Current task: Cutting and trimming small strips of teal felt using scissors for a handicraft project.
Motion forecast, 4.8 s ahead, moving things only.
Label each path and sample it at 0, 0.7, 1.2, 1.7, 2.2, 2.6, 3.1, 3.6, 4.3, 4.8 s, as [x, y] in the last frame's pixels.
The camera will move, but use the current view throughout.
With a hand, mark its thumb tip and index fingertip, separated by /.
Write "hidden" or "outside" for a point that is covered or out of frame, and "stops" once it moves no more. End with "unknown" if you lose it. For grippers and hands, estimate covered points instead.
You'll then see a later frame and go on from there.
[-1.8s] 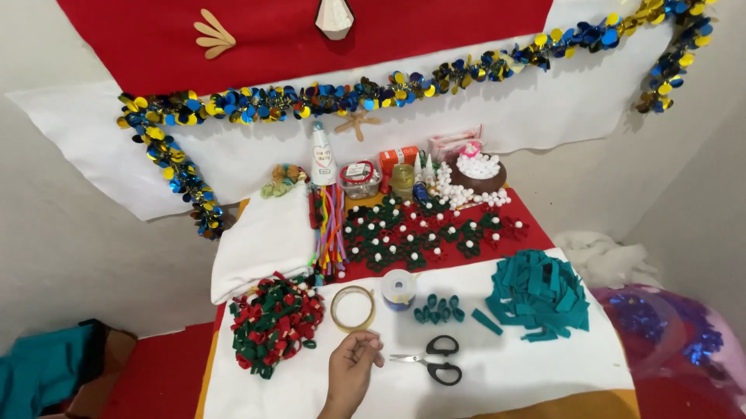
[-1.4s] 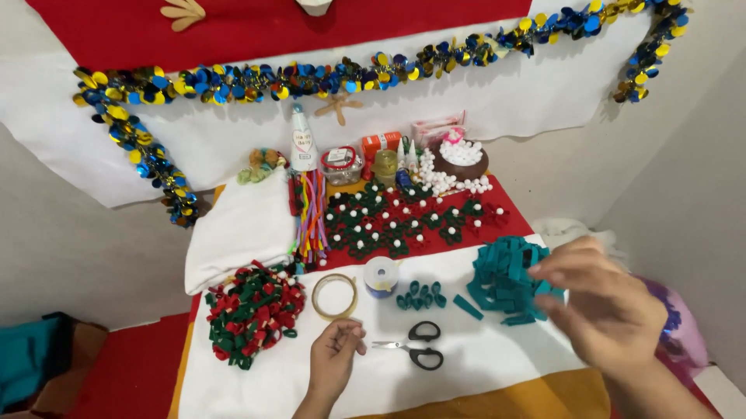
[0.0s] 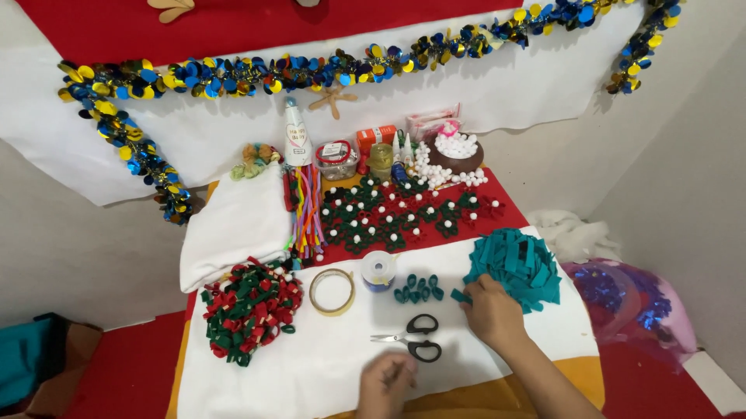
teal felt strip: [462, 297] [409, 330] [405, 332] [411, 338] [408, 338] [404, 337] [403, 345] [465, 292] [480, 303] [480, 303]
left hand: [412, 363]/[415, 368] [409, 333]/[409, 330] [405, 330]/[406, 326] [403, 339]/[410, 328] [402, 340]/[408, 329] [396, 337]/[401, 329] [395, 335]/[400, 331] [397, 337]/[399, 333] [395, 335]/[402, 344] [397, 314]/[396, 308]
right hand: [464, 304]/[469, 295] [411, 343]/[425, 334] [415, 341]/[407, 332] [415, 338]/[418, 344] [412, 338]/[416, 339] [411, 342]/[415, 341] [407, 341]/[414, 327] [472, 294]/[469, 295] [492, 258]/[482, 256] [424, 289]/[427, 287]

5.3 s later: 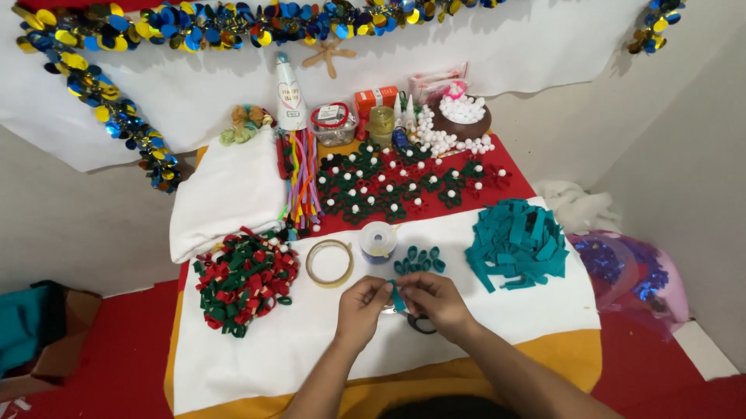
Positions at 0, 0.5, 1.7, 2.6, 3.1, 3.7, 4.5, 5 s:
left hand: [390, 286]/[391, 292] [389, 292]/[390, 291] [394, 297]/[397, 299] [390, 293]/[396, 307] [391, 295]/[397, 304] [388, 295]/[392, 296] stops
right hand: [406, 290]/[398, 286] [398, 304]/[394, 300] [400, 301]/[405, 296] [399, 300]/[397, 291] [401, 294]/[398, 294] [391, 260]/[388, 254] [393, 263]/[390, 260] [400, 288]/[399, 289]

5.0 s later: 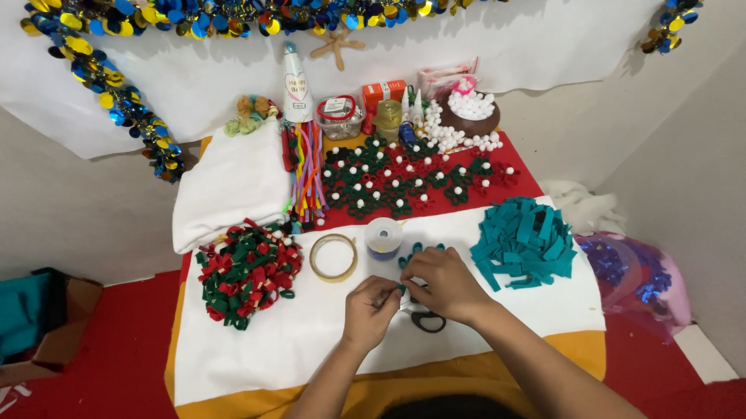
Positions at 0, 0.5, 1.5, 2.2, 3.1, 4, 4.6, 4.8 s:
black-handled scissors: [421, 313] [421, 313] [421, 313] [421, 313] [446, 281] [429, 288] stops
right hand: [406, 283]/[405, 284] [409, 285]/[406, 286] [406, 286]/[404, 290] [438, 321]/[430, 299] [451, 295]/[453, 268] [427, 310]/[437, 283] [429, 307]/[440, 285] [431, 304]/[445, 290]

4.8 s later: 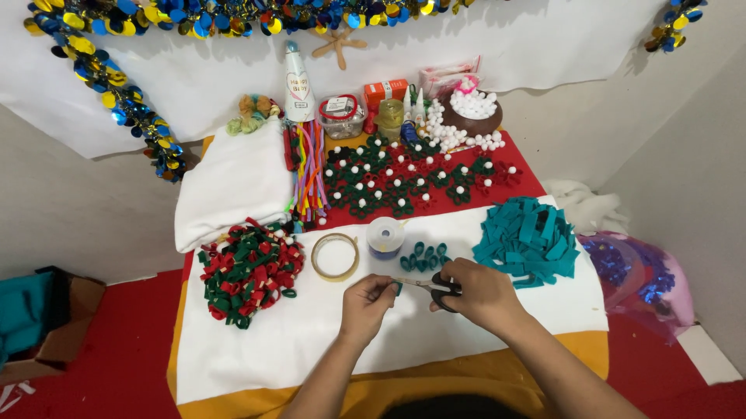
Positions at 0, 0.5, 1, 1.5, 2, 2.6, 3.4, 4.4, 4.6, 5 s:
black-handled scissors: [432, 286] [449, 297] [436, 297] [430, 302] stops
right hand: [433, 304]/[447, 290] [463, 316]/[462, 301] [445, 292]/[452, 296] [427, 295]/[405, 282] [423, 292]/[405, 284] [421, 289]/[415, 278] [406, 288]/[404, 284] [412, 287]/[413, 281] [404, 291]/[404, 287] [403, 288]/[402, 287]

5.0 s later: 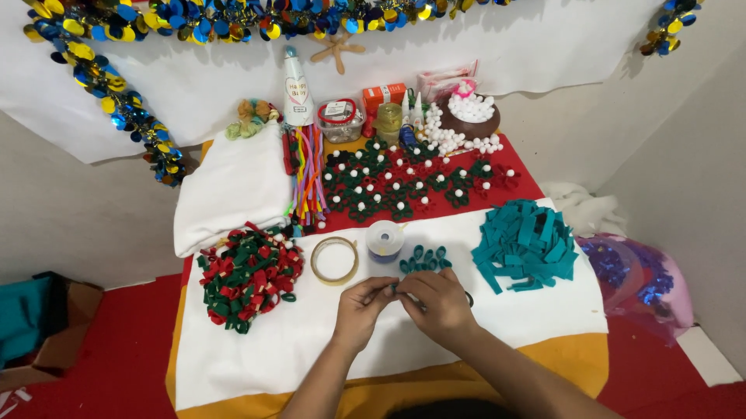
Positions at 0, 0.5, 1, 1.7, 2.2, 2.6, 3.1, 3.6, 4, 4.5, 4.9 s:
teal felt strip: [395, 287] [396, 288] [396, 289] [458, 252] [451, 254] stops
right hand: [402, 291]/[400, 290] [401, 289]/[399, 291] [400, 292]/[401, 290] [466, 256]/[462, 255] [469, 255]/[454, 253] [450, 289]/[462, 295] [409, 304]/[406, 298] [412, 290]/[409, 286] [401, 239]/[399, 241] [401, 250]/[395, 248] [431, 240]/[428, 232]

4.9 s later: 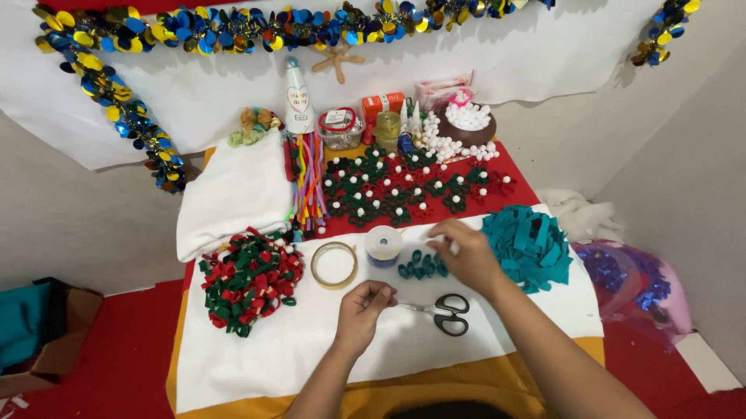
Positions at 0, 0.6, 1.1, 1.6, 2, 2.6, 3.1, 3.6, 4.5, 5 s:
teal felt strip: hidden hidden hidden hidden hidden [498, 224] [503, 216] [416, 304] [407, 305] [406, 305]
left hand: [387, 288]/[392, 293] [386, 289]/[393, 294] [386, 289]/[392, 293] [387, 288]/[393, 294] [388, 287]/[394, 293] [388, 288]/[394, 293] [389, 288]/[394, 295] [405, 304]/[406, 298] [397, 297]/[399, 296] [397, 298]/[399, 297]
right hand: [430, 245]/[428, 237] [508, 266]/[506, 269] [506, 263]/[503, 264] [515, 246]/[507, 243] [525, 212]/[522, 210] [494, 222]/[494, 224] [503, 209]/[507, 208] [415, 303]/[417, 300] [459, 244]/[459, 224] [472, 239]/[462, 235]

